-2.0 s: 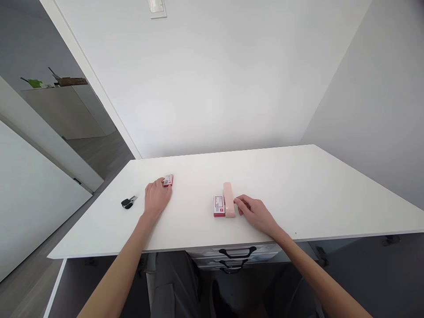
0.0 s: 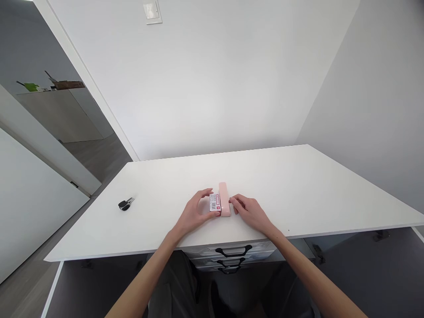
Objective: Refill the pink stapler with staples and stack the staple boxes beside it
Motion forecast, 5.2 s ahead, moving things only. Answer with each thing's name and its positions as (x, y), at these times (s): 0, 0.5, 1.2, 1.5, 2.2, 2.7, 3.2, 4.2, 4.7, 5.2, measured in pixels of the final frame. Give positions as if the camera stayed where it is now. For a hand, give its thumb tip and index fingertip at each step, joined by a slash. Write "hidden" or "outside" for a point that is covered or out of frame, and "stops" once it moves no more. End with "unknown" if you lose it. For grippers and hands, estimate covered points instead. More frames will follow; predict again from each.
black staple remover: (125, 204) (125, 204) (151, 197) (198, 191) (212, 189) (210, 193) (215, 191) stops
left hand: (219, 213)/(214, 192) (162, 194)/(158, 187) (156, 196)/(154, 193) (200, 190)/(198, 186) (214, 189)/(212, 184) (206, 192)/(207, 187) (210, 193)/(212, 188) (206, 220)/(208, 196) (213, 218)/(210, 197) (192, 206)/(192, 194)
right hand: (232, 199)/(231, 208) (232, 199)/(232, 209) (232, 200)/(232, 209) (233, 199)/(231, 208) (233, 198)/(230, 206) (233, 198)/(231, 207) (232, 199)/(231, 207) (233, 204)/(233, 204) (233, 205)/(234, 206) (202, 233)/(197, 222)

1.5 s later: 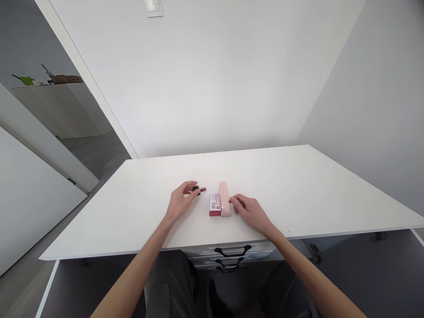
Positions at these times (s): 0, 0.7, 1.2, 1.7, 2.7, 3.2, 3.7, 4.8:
black staple remover: (197, 190) (212, 189) (210, 193) (215, 191) stops
left hand: (200, 189)/(198, 185) (213, 188)/(212, 183) (206, 192)/(206, 186) (209, 192)/(211, 188) (206, 219)/(208, 195) (212, 218)/(209, 196) (192, 205)/(192, 193) (170, 194)/(171, 192)
right hand: (233, 198)/(231, 208) (233, 198)/(230, 206) (233, 198)/(231, 207) (232, 198)/(231, 206) (233, 204)/(233, 204) (233, 205)/(234, 206) (201, 233)/(197, 221) (188, 199)/(201, 186)

